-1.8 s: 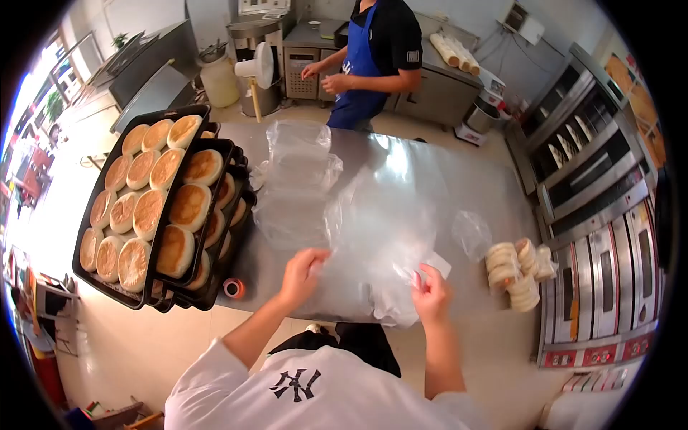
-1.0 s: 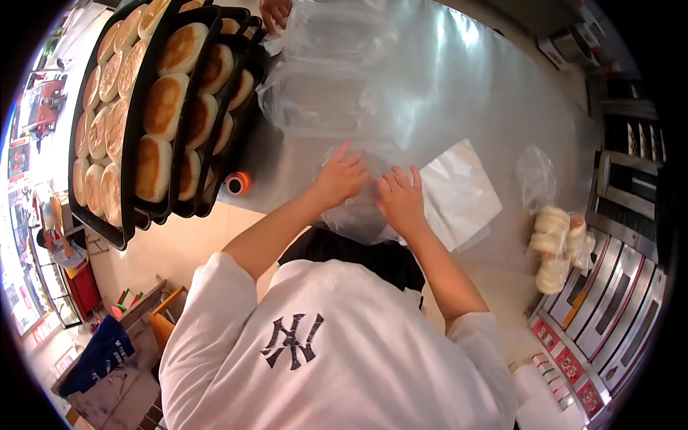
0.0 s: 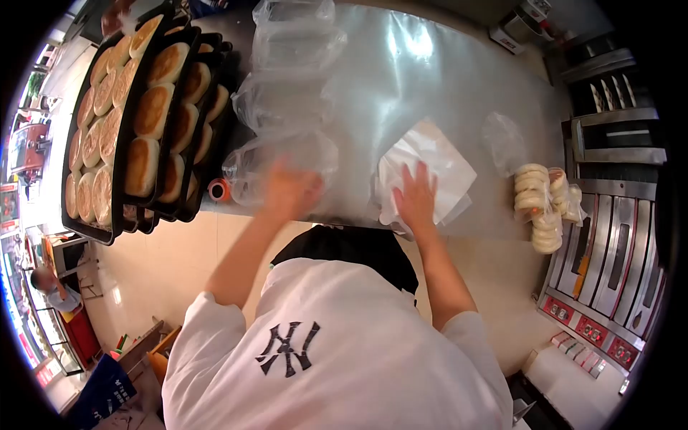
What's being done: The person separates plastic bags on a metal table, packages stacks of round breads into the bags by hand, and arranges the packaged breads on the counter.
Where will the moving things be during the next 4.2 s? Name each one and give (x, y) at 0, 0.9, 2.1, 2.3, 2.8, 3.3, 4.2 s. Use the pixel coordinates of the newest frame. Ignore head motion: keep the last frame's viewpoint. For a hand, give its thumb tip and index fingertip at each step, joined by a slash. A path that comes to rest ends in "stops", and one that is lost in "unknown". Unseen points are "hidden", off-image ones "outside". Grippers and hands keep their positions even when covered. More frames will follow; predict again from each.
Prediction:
clear plastic bag: hidden (440, 169) (409, 144) (410, 158) (408, 181) (422, 212) (437, 204)
left hand: (317, 188)/(314, 184) (394, 218)/(394, 214) (420, 164)/(425, 166) (392, 159)/(384, 148) (428, 216)/(434, 192) (422, 227)/(428, 205) (421, 222)/(430, 205)
right hand: (397, 188)/(406, 165) (472, 133)/(469, 133) (454, 189)/(445, 190) (463, 183)/(461, 185) (446, 192)/(435, 192) (444, 197)/(437, 198) (448, 201)/(442, 206)

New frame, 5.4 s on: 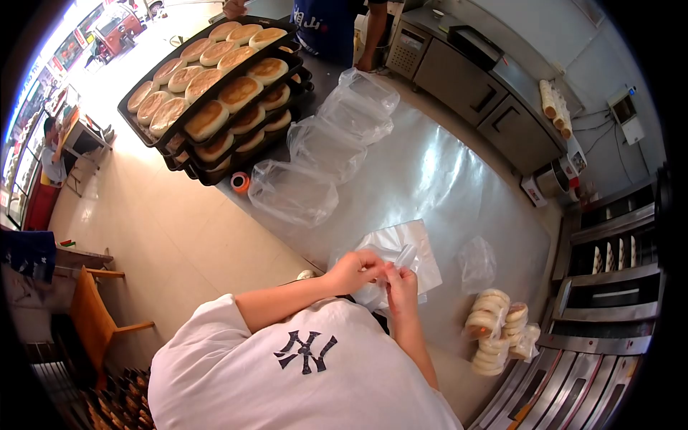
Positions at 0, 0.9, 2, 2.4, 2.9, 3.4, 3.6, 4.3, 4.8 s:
clear plastic bag: (385, 274) (454, 188) (426, 163) (423, 131) stops
clear plastic bag: hidden hidden hidden hidden hidden (394, 252) (392, 256) (419, 244) (366, 241)
left hand: (385, 270)/(384, 270) (385, 144)/(398, 146) (405, 154)/(410, 144) (401, 131)/(408, 119) (420, 205)/(422, 199) (355, 277)/(358, 272) (345, 280)/(349, 273) (394, 235)/(397, 240) (372, 250)/(375, 252)
right hand: (393, 262)/(390, 275) (492, 231)/(500, 223) (442, 186)/(452, 179) (441, 148)/(443, 145) (432, 197)/(438, 187) (409, 247)/(411, 246) (430, 258)/(432, 257) (454, 234)/(454, 224) (392, 255)/(384, 256)

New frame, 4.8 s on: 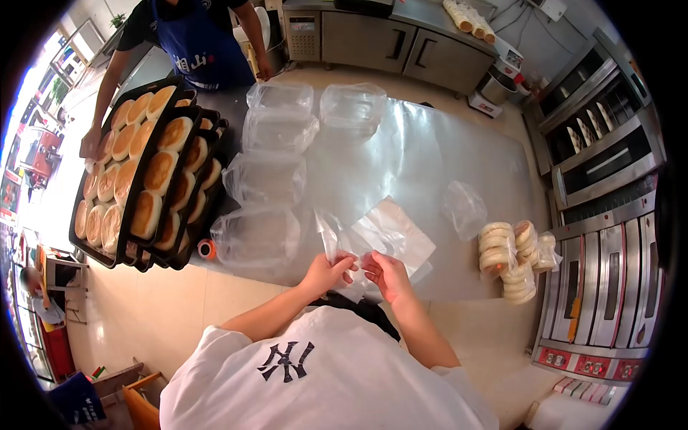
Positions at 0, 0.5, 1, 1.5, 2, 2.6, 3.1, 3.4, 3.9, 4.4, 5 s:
clear plastic bag: (342, 253) (345, 251) (339, 250) (354, 261) (373, 211) (392, 201) (381, 203) (359, 164) (353, 142) stops
clear plastic bag: hidden hidden hidden hidden hidden hidden hidden hidden hidden (379, 240) (400, 233)
left hand: (351, 259)/(356, 258) (357, 267)/(349, 260) (356, 272)/(357, 263) (297, 231)/(295, 236) (327, 185)/(331, 174) (347, 203)/(343, 200) (363, 202)/(364, 198) (329, 163)/(327, 158) (340, 145)/(340, 139) (354, 282)/(356, 275) (356, 281)/(359, 267)
right hand: (373, 253)/(366, 257) (367, 258)/(367, 261) (362, 259)/(355, 261) (413, 271)/(419, 275) (424, 212)/(426, 214) (428, 189)/(435, 184) (394, 225)/(400, 213) (389, 180)/(389, 167) (370, 143)/(367, 140) (384, 232)/(384, 222) (434, 211)/(439, 208)

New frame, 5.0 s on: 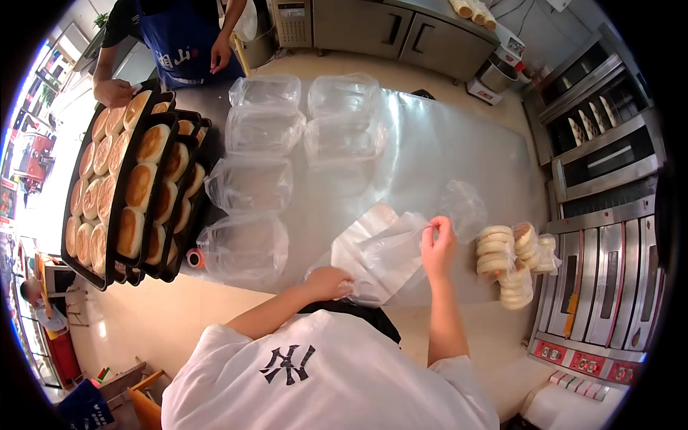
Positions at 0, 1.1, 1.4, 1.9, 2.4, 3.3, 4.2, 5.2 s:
clear plastic bag: (392, 249) (323, 269) (326, 268) (336, 293) (340, 281) (382, 248) (350, 196) (342, 194)
left hand: (347, 293)/(350, 278) (323, 259)/(329, 254) (292, 238)/(289, 232) (342, 296)/(343, 288) (308, 249)/(310, 250) (335, 242)/(328, 229) (317, 207)/(314, 199) (342, 299)/(348, 287)
right hand: (431, 225)/(435, 222) (350, 275)/(345, 277) (362, 271)/(363, 270) (342, 278)/(342, 288) (380, 269)/(394, 270) (432, 233)/(443, 218) (382, 213)/(383, 193) (396, 248)/(410, 241)

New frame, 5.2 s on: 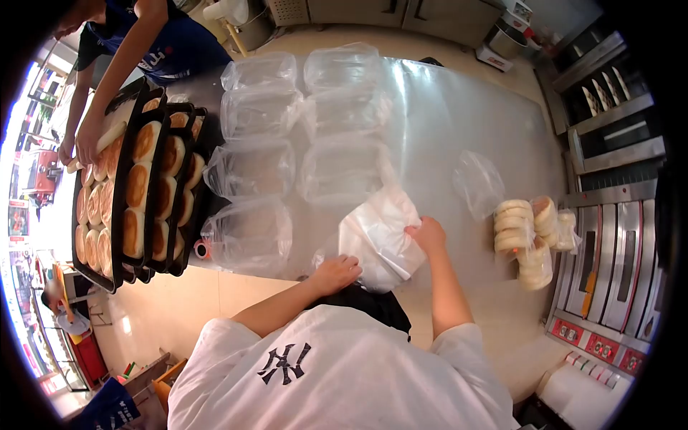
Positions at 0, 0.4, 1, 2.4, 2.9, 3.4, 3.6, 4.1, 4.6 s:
clear plastic bag: hidden hidden hidden (466, 232) (506, 229) (537, 277) (509, 245) (477, 262) (465, 256)
stack of flat plastic bags: (380, 236) (392, 265) (425, 255) (456, 228) stops
left hand: (352, 282)/(357, 270) (351, 276)/(338, 258) (379, 270)/(371, 270) (444, 278)/(445, 273) (443, 278)/(444, 274) (526, 303)/(525, 294) (515, 264)/(514, 265) (469, 271)/(467, 270) (453, 274)/(450, 272)
right hand: (407, 226)/(423, 218) (428, 265)/(436, 257) (460, 233)/(466, 218) (463, 248)/(479, 219) (526, 194)/(521, 193) (548, 253)/(543, 244) (511, 243)/(502, 233) (508, 252)/(501, 257) (500, 256)/(496, 258)

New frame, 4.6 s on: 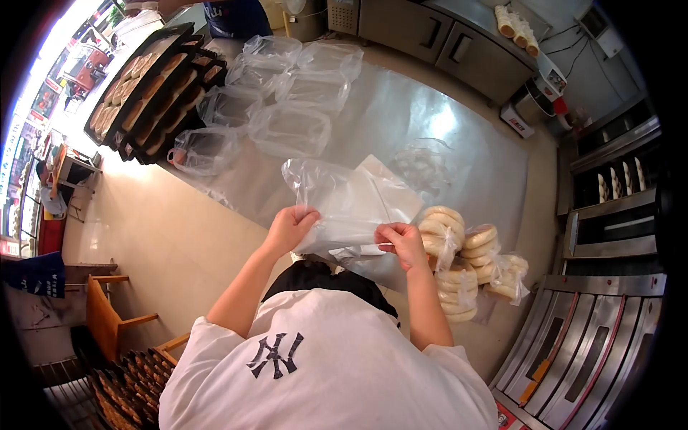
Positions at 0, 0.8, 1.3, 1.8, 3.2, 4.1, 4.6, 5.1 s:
clear plastic bag: (335, 206) (350, 221) (317, 223) (245, 98) (304, 173) (311, 187) (267, 173) (257, 159)
left hand: (315, 216)/(317, 218) (354, 249)/(351, 242) (258, 195)/(258, 204) (196, 104)/(190, 91) (266, 189)/(272, 180) (294, 193)/(306, 179) (240, 181)/(249, 165) (280, 203)/(282, 196)
right hand: (380, 227)/(378, 230) (352, 234)/(356, 244) (400, 235)/(407, 238) (413, 170)/(418, 155) (348, 204)/(355, 208) (331, 209)/(340, 199) (286, 196)/(295, 182) (332, 187)/(341, 169)

